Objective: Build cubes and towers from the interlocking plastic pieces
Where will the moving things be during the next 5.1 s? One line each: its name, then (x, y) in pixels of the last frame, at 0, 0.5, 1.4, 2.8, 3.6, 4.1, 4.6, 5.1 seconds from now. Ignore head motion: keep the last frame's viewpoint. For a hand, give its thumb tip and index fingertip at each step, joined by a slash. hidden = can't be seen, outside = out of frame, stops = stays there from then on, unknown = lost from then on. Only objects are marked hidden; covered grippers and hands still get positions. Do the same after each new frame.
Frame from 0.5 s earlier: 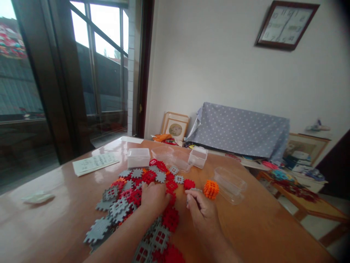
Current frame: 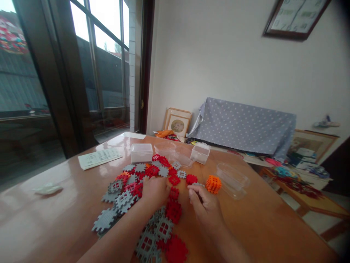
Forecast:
red window tile: (174, 210) (172, 210) (186, 185) (176, 181) (173, 191) (173, 191) (173, 191) hidden
red window tile: hidden hidden (173, 207) (173, 207) (173, 207) (173, 208) (176, 212) (176, 195)
left hand: (168, 186)/(165, 190) (164, 180)/(163, 184) (179, 183)/(178, 172) (171, 188)/(176, 176) (167, 196)/(171, 191) (166, 196)/(171, 191) (167, 196)/(172, 191) (171, 184)/(174, 177)
right hand: (191, 193)/(186, 192) (179, 221)/(178, 208) (192, 187)/(193, 195) (192, 187)/(191, 186) (183, 204)/(183, 207) (177, 218)/(176, 208) (183, 223)/(181, 217) (181, 206)/(181, 199)

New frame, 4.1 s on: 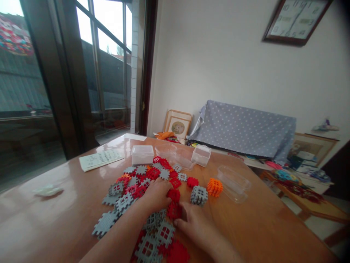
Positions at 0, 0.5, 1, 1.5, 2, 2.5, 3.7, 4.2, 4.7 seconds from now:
red window tile: (174, 211) (177, 216) (178, 199) (192, 184) (191, 184) (188, 185) (187, 196) (181, 195) (175, 188)
left hand: (168, 199)/(172, 194) (168, 199)/(173, 194) (172, 187)/(175, 180) (191, 196)/(189, 182) (190, 195)/(188, 177) (181, 193)/(184, 175) (180, 197)/(185, 188) (179, 202)/(185, 187) (171, 195)/(175, 180)
right hand: (178, 222)/(177, 212) (185, 227)/(183, 221) (183, 209)/(183, 203) (198, 191)/(198, 199) (196, 193)/(196, 196) (196, 190)/(193, 200) (196, 189)/(192, 200) (189, 190)/(185, 196) (190, 192)/(188, 189)

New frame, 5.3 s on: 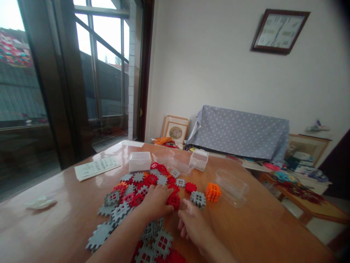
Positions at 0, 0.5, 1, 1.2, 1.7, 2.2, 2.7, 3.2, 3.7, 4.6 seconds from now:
solid red tile: (175, 257) (175, 257) (175, 257) (175, 257) outside (178, 237) (181, 203) (182, 196) (184, 195) (200, 187)
left hand: (171, 208)/(174, 194) (166, 206)/(170, 204) (167, 206)/(171, 203) (166, 207)/(170, 199) (163, 200)/(168, 194) (166, 200)/(170, 197) (179, 192)/(177, 201) (177, 196)/(177, 188) (178, 199)/(181, 185) (172, 187)/(173, 179)
right hand: (178, 210)/(180, 200) (178, 220)/(173, 208) (179, 216)/(175, 206) (181, 213)/(179, 204) outside/(177, 255) (179, 231)/(179, 232) (186, 202)/(185, 205) (191, 200)/(192, 187) (192, 196)/(190, 189) (208, 190)/(208, 182)

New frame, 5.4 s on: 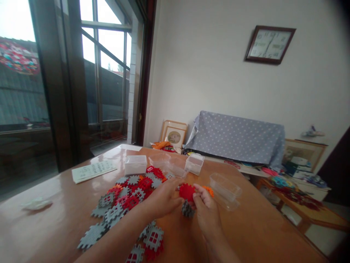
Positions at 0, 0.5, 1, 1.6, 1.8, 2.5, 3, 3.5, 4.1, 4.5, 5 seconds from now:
solid red tile: (187, 192) (185, 183) (184, 186) stops
red window tile: (168, 192) (168, 192) (168, 192) (168, 192) (168, 192) (168, 192) hidden hidden (166, 182) (167, 178) (178, 189)
left hand: (182, 201)/(187, 183) (183, 189)/(185, 177) (181, 193)/(182, 182) (181, 195)/(182, 181) (176, 189)/(177, 182) (166, 186)/(165, 188) (173, 193)/(168, 186) (175, 187)/(172, 183) (162, 178)/(164, 181) (162, 176)/(165, 174) (174, 186)/(175, 183)
right hand: (196, 192)/(194, 185) (205, 188)/(205, 183) (210, 187)/(209, 184) (208, 187)/(206, 185) (207, 188)/(204, 186) (203, 190)/(199, 190) (203, 190)/(199, 191) (202, 190)/(198, 192) (200, 191)/(196, 192) (189, 194)/(185, 197) (180, 198)/(177, 207)

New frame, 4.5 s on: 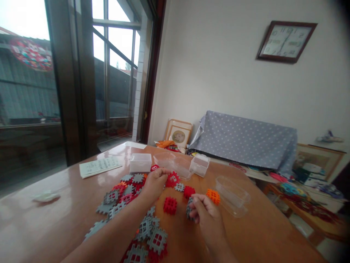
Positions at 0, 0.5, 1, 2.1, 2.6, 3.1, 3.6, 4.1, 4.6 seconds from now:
red window tile: (173, 179) (185, 191) (185, 194) hidden hidden (171, 204) stops
left hand: (167, 176)/(171, 174) (181, 188)/(181, 185) (179, 203)/(185, 185) unknown
right hand: (197, 198)/(192, 200) (187, 201)/(183, 210) (189, 200)/(186, 211) (192, 199)/(188, 205) (191, 199)/(188, 206) (190, 201)/(186, 205) (188, 202)/(185, 207) stops

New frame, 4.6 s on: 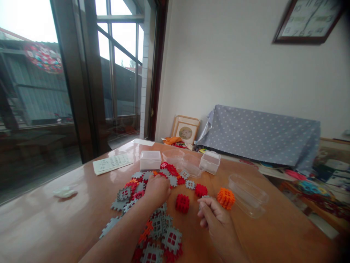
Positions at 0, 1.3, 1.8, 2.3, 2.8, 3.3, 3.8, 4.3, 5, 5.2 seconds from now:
solid red tile: hidden (194, 192) (200, 196) (202, 197) (194, 188) (190, 186) (200, 184) (202, 186) stops
left hand: (168, 188)/(167, 192) (188, 194)/(190, 185) (196, 206)/(197, 185) (197, 212)/(200, 193) (189, 198)/(190, 184) (186, 194)/(187, 181) (197, 190)/(198, 184) (199, 192)/(198, 188) stops
right hand: (203, 202)/(198, 207) (204, 200)/(199, 201) (210, 199)/(205, 207) (212, 198)/(206, 204) (222, 194)/(215, 195) (228, 193)/(220, 195) (234, 194)/(227, 198) (236, 193)/(231, 203) stops

